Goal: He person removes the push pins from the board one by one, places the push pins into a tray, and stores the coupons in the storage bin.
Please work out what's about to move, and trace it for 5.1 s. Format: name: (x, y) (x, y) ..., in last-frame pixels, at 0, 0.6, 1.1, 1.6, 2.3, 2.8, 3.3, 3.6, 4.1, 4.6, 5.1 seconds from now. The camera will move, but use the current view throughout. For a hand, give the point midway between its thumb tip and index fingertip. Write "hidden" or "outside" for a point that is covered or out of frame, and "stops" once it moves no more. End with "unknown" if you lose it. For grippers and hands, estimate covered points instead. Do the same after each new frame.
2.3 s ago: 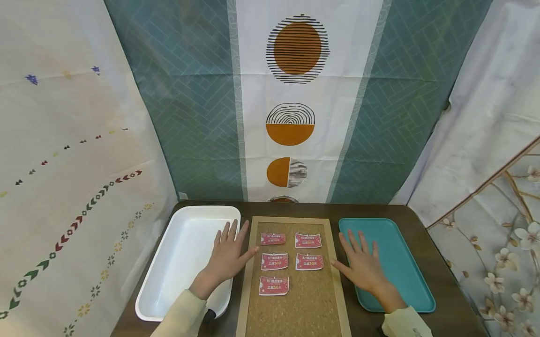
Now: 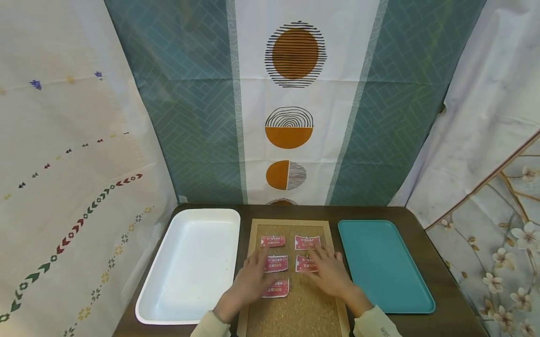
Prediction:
left hand: (271, 261) (271, 268) (267, 276) (265, 279) (264, 283) stops
right hand: (301, 259) (290, 265) (281, 274) (273, 279) (272, 281) stops

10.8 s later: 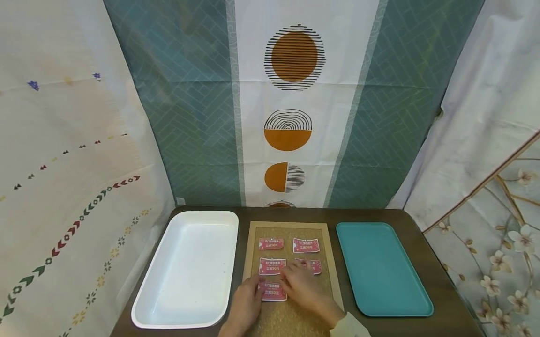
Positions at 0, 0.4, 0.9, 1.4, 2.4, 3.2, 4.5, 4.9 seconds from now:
pink coupon: (273, 292) (273, 290) (273, 283) (272, 278) (249, 270) (233, 269) (213, 276) (215, 277)
left hand: (262, 286) (262, 285) (262, 280) (260, 274) (238, 266) (220, 268) (201, 273) (204, 274)
right hand: (279, 283) (285, 281) (294, 280) (298, 276) (310, 272) (321, 276) (343, 278) (351, 279)

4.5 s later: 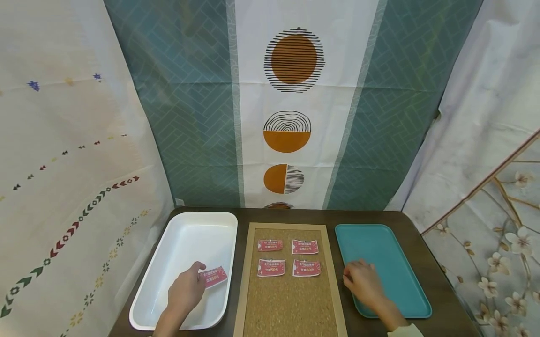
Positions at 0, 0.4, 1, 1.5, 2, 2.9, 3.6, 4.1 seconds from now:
left hand: (200, 274) (203, 275) (204, 278) (202, 279) (207, 272) (232, 258) (242, 251) (247, 252)
right hand: (342, 280) (350, 280) (354, 281) (354, 283) (348, 279) (317, 265) (303, 261) (296, 260)

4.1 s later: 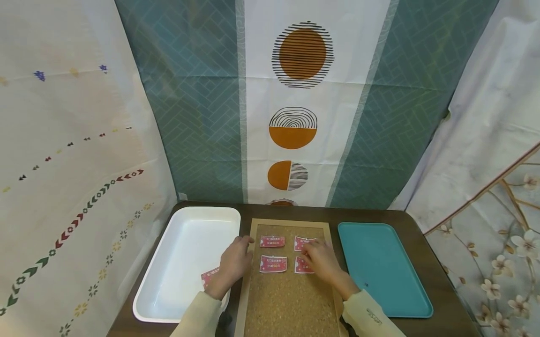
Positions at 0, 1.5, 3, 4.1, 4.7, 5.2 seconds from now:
left hand: (250, 248) (260, 252) (264, 258) stops
right hand: (299, 257) (280, 257) (270, 257) stops

